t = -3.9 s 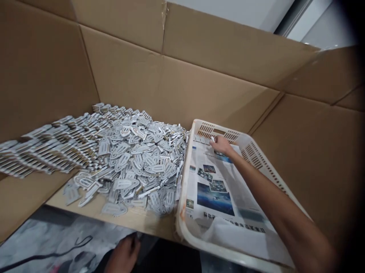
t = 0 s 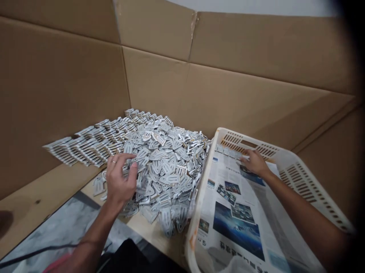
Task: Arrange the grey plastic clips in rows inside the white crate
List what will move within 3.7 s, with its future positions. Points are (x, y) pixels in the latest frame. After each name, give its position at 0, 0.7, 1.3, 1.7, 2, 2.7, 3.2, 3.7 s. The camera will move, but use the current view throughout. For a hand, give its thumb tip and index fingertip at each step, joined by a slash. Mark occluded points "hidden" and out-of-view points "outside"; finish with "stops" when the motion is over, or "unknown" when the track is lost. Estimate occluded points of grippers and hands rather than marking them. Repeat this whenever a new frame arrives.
bunch of grey plastic clips: hidden hidden (158, 136) (158, 133) (159, 124) (226, 118) (269, 140) (254, 137)
left hand: (134, 164)/(135, 161) (155, 153)/(158, 132) (159, 143)/(161, 132) (156, 139)/(159, 129) (160, 130)/(159, 120) (234, 126)/(230, 122) (278, 148)/(273, 141) (264, 145)/(259, 137)
right hand: (241, 157)/(242, 153) (235, 154)/(234, 151) (231, 155)/(229, 152) (233, 155)/(231, 155) (232, 155)/(230, 159) (256, 150)/(257, 159) (314, 142)/(305, 152) (290, 146)/(284, 150)

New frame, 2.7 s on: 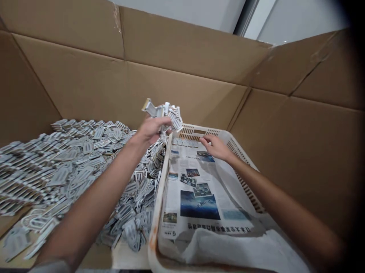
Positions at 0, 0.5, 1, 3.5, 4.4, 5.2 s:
bunch of grey plastic clips: (165, 117) (204, 129) (192, 129) stops
grey plastic clip: hidden hidden hidden (203, 147) (200, 143) (196, 143)
left hand: (173, 123)/(170, 120) (209, 134)/(206, 129) (199, 134)/(196, 128) (196, 134)/(196, 124) (196, 137)/(197, 126) (195, 136)/(196, 126)
right hand: (200, 138)/(203, 145) (230, 124)/(228, 132) (217, 130)/(216, 134) (199, 147)/(201, 145) (200, 148)/(199, 144) (194, 146)/(195, 144)

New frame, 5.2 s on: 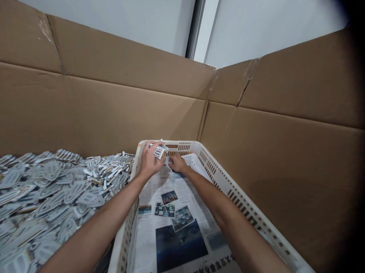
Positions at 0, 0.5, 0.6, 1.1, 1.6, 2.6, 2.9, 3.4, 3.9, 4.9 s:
grey plastic clip: hidden hidden hidden hidden hidden (186, 169) (185, 162) (182, 161) (182, 161) hidden
right hand: (169, 164)/(169, 163) (165, 165)/(166, 162) (167, 165)/(167, 162) (170, 165)/(169, 163) (178, 165)/(176, 162) (187, 173)/(189, 171) (185, 164)/(188, 162) (182, 161)/(185, 159) (182, 161)/(184, 161) (167, 145)/(171, 155)

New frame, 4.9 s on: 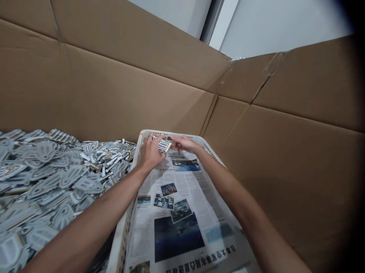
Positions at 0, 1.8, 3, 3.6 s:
left hand: (163, 151)/(166, 140) (164, 151)/(166, 145) (165, 152)/(166, 145) (171, 151)/(172, 142)
right hand: (171, 136)/(173, 147) (189, 164)/(190, 161) (186, 152)/(186, 152) (173, 151)/(169, 142)

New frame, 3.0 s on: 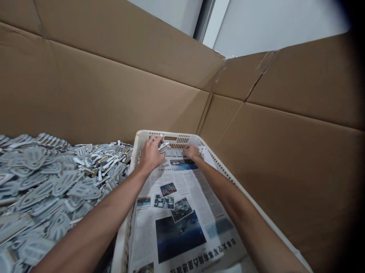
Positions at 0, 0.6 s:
right hand: (183, 151)/(183, 151) (171, 151)/(167, 142)

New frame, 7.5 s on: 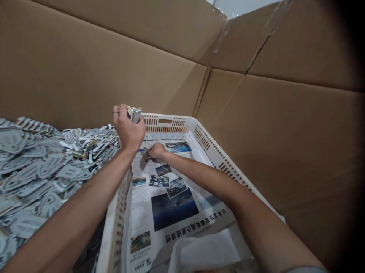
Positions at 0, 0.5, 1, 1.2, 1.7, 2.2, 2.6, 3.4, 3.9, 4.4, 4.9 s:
bunch of grey plastic clips: (133, 114) (128, 113) (130, 114) (131, 114) (133, 116) (143, 122) (139, 119) (138, 118) (139, 119) (136, 118) (136, 117)
grey plastic clip: (146, 155) (138, 150) (137, 148) (137, 148) (138, 147) (139, 149) (140, 151) hidden hidden hidden hidden
grey plastic clip: hidden hidden hidden hidden hidden (152, 128) (153, 148) (153, 149) (151, 152) (146, 149) (144, 148)
left hand: (138, 117)/(134, 113) (133, 115)/(129, 112) (134, 115)/(131, 114) (136, 115)/(132, 115) (138, 116)/(135, 115) (152, 122)/(146, 126) (145, 118)/(140, 122) (144, 118)/(140, 120) (144, 118)/(140, 120) (143, 117)/(137, 120) (142, 116)/(137, 119)
right hand: (147, 155)/(150, 155) (140, 154)/(138, 149) (137, 152)/(135, 148) (136, 152)/(135, 148) (140, 148)/(139, 144) (149, 132)/(147, 128) (149, 153)/(152, 147) (160, 154)/(152, 151) (150, 156)/(148, 153) (148, 152)/(146, 149) (147, 151)/(143, 148)

